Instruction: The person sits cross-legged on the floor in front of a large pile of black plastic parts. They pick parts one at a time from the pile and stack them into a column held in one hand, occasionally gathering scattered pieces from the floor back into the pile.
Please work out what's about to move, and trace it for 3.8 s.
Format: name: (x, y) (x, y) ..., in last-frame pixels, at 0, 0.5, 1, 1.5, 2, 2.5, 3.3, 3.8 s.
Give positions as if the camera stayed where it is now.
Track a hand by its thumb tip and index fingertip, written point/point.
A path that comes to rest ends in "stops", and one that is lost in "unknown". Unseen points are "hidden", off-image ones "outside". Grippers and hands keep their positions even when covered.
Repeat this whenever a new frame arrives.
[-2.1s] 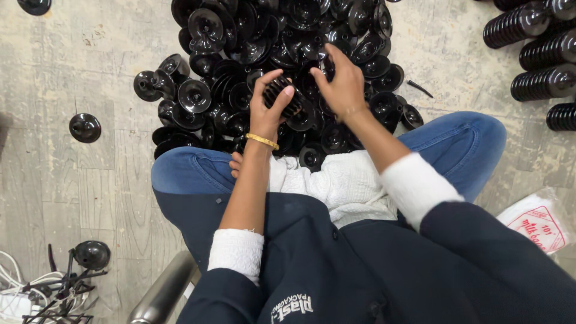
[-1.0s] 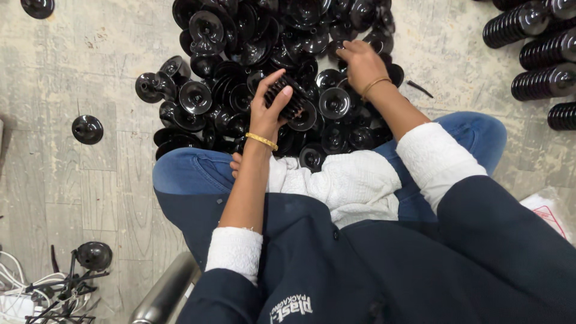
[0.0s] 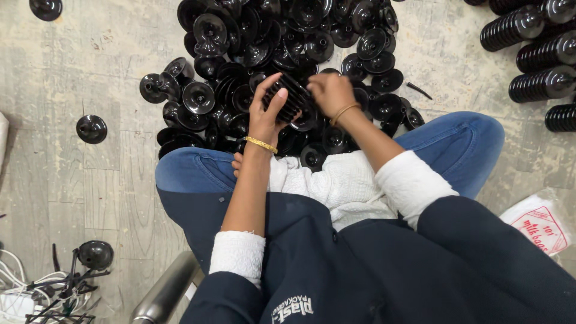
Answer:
stack of black plastic discs: (284, 97) (295, 102) (326, 84) (450, 35) (483, 7) stops
stack of black plastic discs: hidden hidden hidden hidden hidden (275, 61) (299, 87) (287, 84)
left hand: (282, 91)/(279, 76) (289, 93)/(287, 80) (274, 84)/(299, 70) (279, 82)/(271, 54) (261, 85)/(258, 57) (282, 71)/(263, 60) (295, 82)/(295, 66) (292, 83)/(274, 58)
right hand: (310, 83)/(310, 74) (321, 88)/(314, 80) (316, 108)/(318, 62) (424, 36)/(458, 29) (335, 61)/(356, 30) (336, 92)/(339, 79) (313, 93)/(308, 74) (311, 70)/(308, 56)

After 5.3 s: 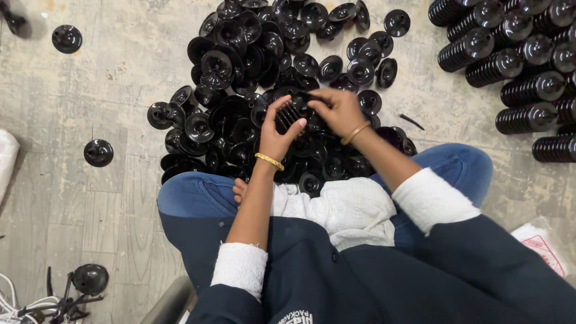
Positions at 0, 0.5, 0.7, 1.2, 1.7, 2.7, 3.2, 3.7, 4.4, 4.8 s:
stack of black plastic discs: (290, 115) (272, 113) (272, 112) (286, 115) (289, 121) (295, 118) (292, 119) (298, 117) (308, 118) (309, 118)
left hand: (303, 121)/(287, 94) (282, 112)/(267, 97) (282, 112)/(269, 98) (298, 118)/(291, 102) (291, 115)/(286, 99) (289, 110)/(287, 97) (287, 109)/(285, 98) (283, 109)/(286, 100) (278, 104)/(297, 96) (277, 104)/(297, 95)
right hand: (312, 104)/(309, 94) (286, 99)/(291, 86) (287, 109)/(292, 84) (305, 121)/(294, 88) (311, 132)/(293, 104) (323, 116)/(312, 97) (330, 99)/(335, 86) (319, 120)/(314, 104) (319, 122)/(325, 101) (313, 127)/(324, 99)

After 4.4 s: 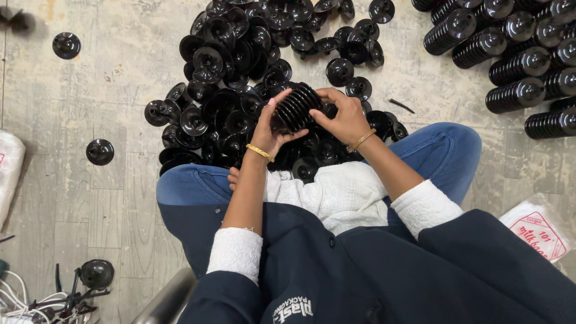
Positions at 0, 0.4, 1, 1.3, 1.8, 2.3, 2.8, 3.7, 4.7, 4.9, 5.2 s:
stack of black plastic discs: (297, 106) (297, 106) (297, 101) (353, 80) (467, 69) stops
left hand: (270, 98)/(290, 90) (270, 98)/(290, 89) (272, 98)/(289, 87) (310, 105)/(312, 88) (164, 126)/(131, 129) (278, 108)/(279, 91) (113, 134)/(97, 138) (244, 87)/(241, 80) (281, 108)/(273, 87) (277, 110)/(264, 89) (281, 111)/(264, 90)
right hand: (312, 114)/(316, 93) (306, 119)/(315, 90) (304, 130)/(312, 84) (338, 103)/(363, 68) (470, 52)/(483, 80) (376, 83)/(385, 76) (351, 102)/(357, 87) (296, 131)/(299, 104) (299, 120)/(284, 99) (294, 88)/(298, 74) (294, 83)/(309, 64)

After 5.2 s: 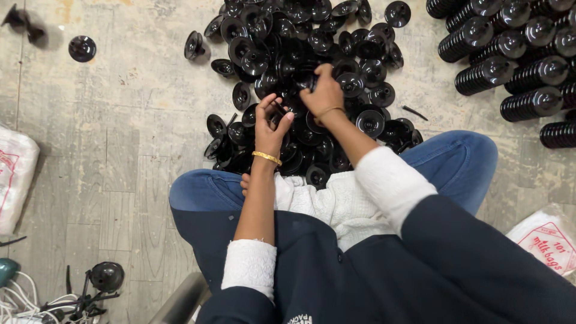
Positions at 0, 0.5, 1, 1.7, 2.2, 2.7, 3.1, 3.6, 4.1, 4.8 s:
stack of black plastic discs: (280, 108) (297, 107) (293, 111) (281, 108) (290, 107) (283, 106) (287, 104) (290, 104) (290, 106) (301, 102)
left hand: (291, 115)/(275, 94) (297, 115)/(284, 90) (297, 117)/(285, 92) (289, 114)/(274, 92) (299, 117)/(284, 92) (288, 111)/(274, 93) (293, 110)/(281, 92) (289, 108)/(281, 93) (286, 108)/(282, 94) (273, 103)/(294, 94)
right hand: (304, 87)/(320, 68) (309, 118)/(304, 95) (313, 130)/(302, 101) (334, 73)/(330, 61) (309, 107)/(309, 78) (312, 84)/(311, 71) (324, 79)/(327, 69) (322, 90)/(315, 82) (332, 77)/(331, 76) (331, 103)/(314, 83)

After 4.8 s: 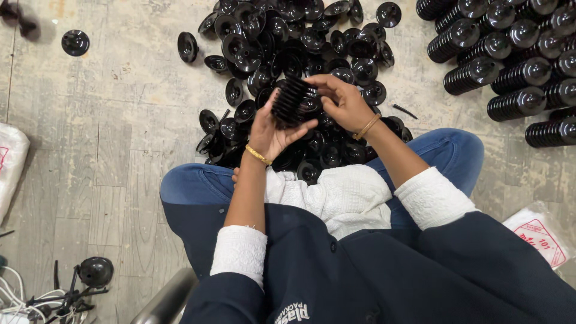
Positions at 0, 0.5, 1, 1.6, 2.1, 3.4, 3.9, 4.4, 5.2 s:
stack of black plastic discs: (293, 100) (290, 95) (291, 97) (315, 109) (425, 75) (441, 25) stops
left hand: (267, 101)/(288, 92) (262, 101)/(303, 113) (276, 106)/(303, 122) (290, 115)/(295, 98) (268, 113)/(273, 101) (245, 112)/(233, 104) (271, 109)/(261, 100) (224, 23)/(213, 16) (287, 82)/(293, 59)
right hand: (323, 102)/(307, 81) (331, 100)/(316, 69) (331, 99)/(311, 68) (315, 129)/(321, 82) (416, 81)/(426, 77) (340, 116)/(357, 115) (331, 131)/(339, 115) (368, 29)/(392, 14) (292, 78)/(283, 56)

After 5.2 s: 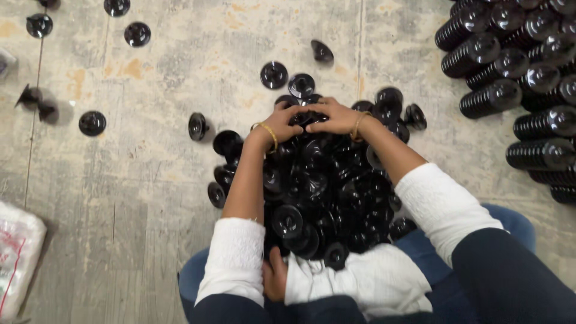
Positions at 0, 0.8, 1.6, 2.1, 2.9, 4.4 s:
stack of black plastic discs: (470, 55) (470, 55) (470, 55) (470, 55) (460, 47) (500, 121)
black plastic disc: (274, 75) (274, 75) (274, 75) (255, 84) hidden hidden
black plastic disc: (322, 51) (322, 51) (322, 51) (313, 60) hidden hidden
left hand: (303, 132)/(308, 107) (285, 147)/(281, 133) (285, 86)/(273, 61) (263, 97)/(256, 73) (191, 186)/(189, 177) (258, 166)/(252, 156)
right hand: (308, 130)/(298, 106) (333, 131)/(335, 115) (414, 95)/(433, 81) (297, 81)/(304, 57) (409, 71)/(422, 56) (330, 194)/(324, 167)

